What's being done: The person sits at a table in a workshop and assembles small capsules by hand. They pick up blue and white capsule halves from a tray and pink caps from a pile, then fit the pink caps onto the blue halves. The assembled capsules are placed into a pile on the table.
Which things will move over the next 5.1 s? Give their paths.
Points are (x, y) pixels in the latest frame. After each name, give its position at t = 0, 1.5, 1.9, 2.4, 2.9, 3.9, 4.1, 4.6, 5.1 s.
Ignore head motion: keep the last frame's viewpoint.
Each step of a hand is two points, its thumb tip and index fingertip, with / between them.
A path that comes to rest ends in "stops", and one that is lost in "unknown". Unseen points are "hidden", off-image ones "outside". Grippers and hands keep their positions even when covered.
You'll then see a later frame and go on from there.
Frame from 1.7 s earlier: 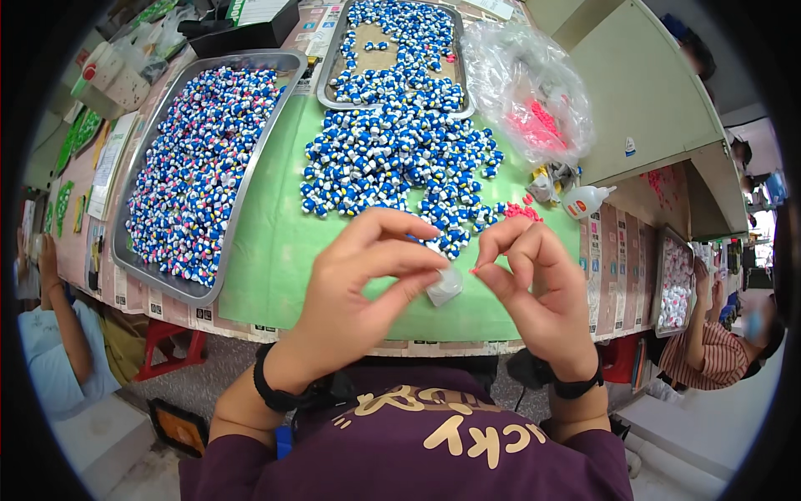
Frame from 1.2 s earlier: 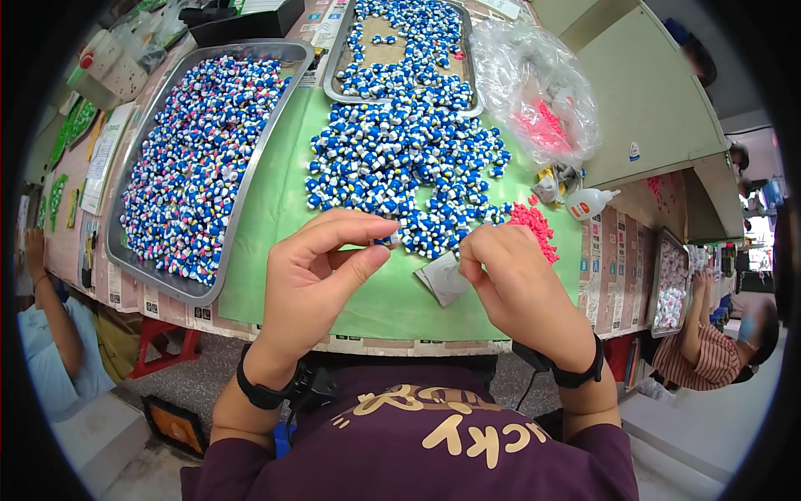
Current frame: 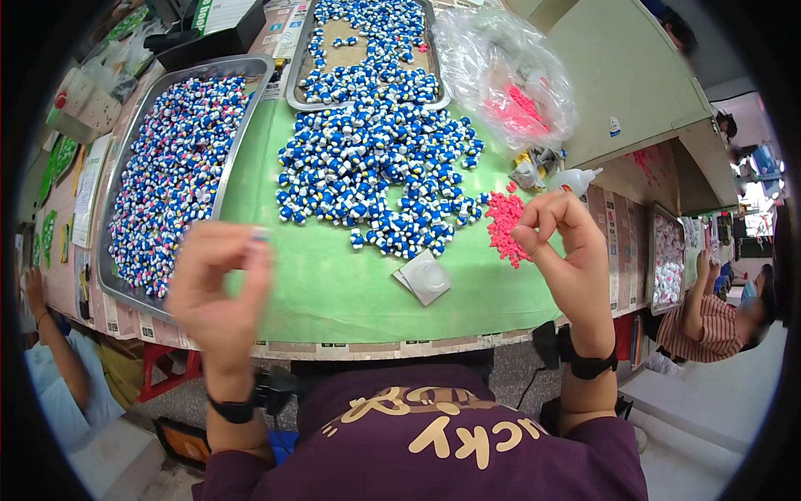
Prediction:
blue and white capsule: hidden (337, 245) (338, 250) (414, 255) (429, 261) hidden hidden hidden hidden
blue and white capsule: hidden hidden hidden hidden hidden hidden (373, 243) (343, 251) (353, 253)
left hand: (255, 249)/(248, 244) (339, 260)/(345, 236) (338, 267)/(342, 233) (408, 277)/(404, 247) (419, 283)/(420, 264) (368, 255)/(378, 237) (367, 250)/(373, 237) (337, 255)/(341, 246) (346, 272)/(352, 256)
right hand: (511, 238)/(535, 238) (483, 265)/(487, 259) (465, 260)/(455, 263) (445, 270)/(497, 274) (439, 267)/(478, 267) (519, 267)/(522, 264) (517, 268)/(518, 264) (512, 279)/(517, 273) (505, 272)/(509, 267)

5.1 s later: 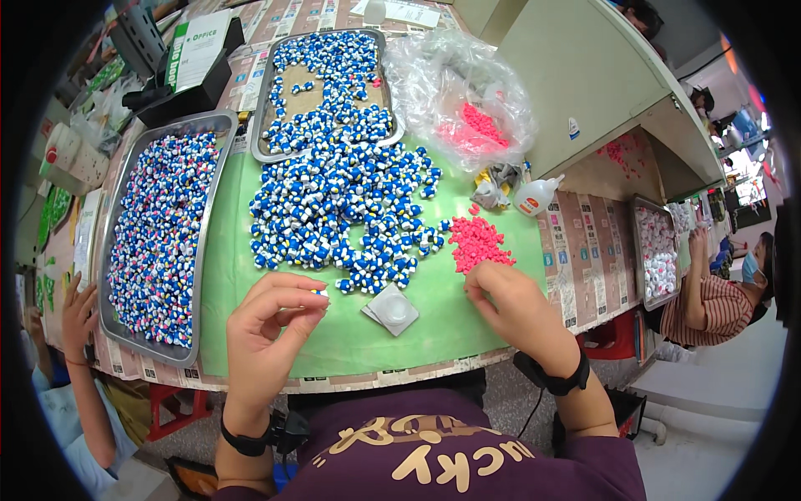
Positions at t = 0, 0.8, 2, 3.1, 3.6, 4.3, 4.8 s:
blue and white capsule: (320, 293) (315, 298) (401, 313) (311, 288) (351, 288) (362, 296) (141, 283)
small pink cap: (469, 288) (461, 278) (404, 313) hidden (392, 308) (361, 308) hidden
left hand: (316, 312)/(319, 297) (316, 313)/(311, 283) (390, 329)/(400, 310) (311, 304)/(311, 273) (347, 307)/(341, 278) (354, 317)/(351, 306) (149, 285)/(141, 281)
right hand: (478, 295)/(480, 289) (473, 284)/(477, 278) (429, 325)/(433, 322) (428, 296)/(418, 296) (405, 304)/(424, 298) (374, 309)/(396, 307) (526, 242)/(549, 241)

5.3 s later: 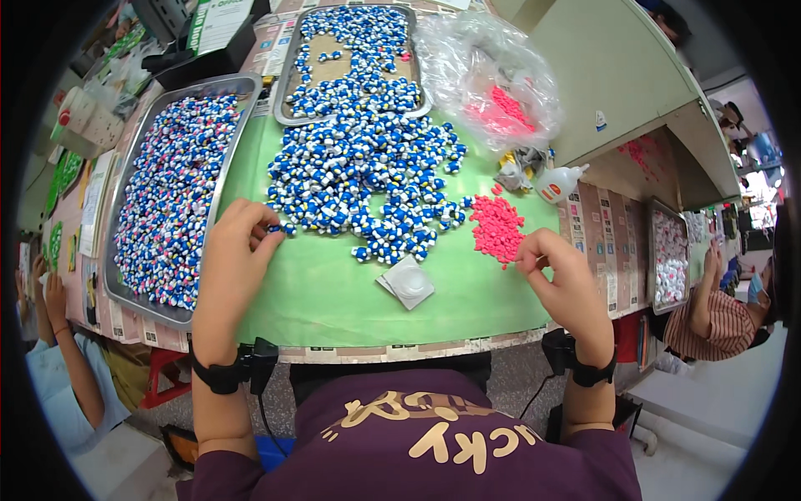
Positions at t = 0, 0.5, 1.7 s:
blue and white capsule: (274, 229) (286, 245) hidden
left hand: (275, 238)/(270, 225) (276, 246)/(283, 232) (378, 286)/(383, 281)
right hand: (530, 266)/(531, 260) (519, 272)/(522, 268) (410, 301)/(429, 306)

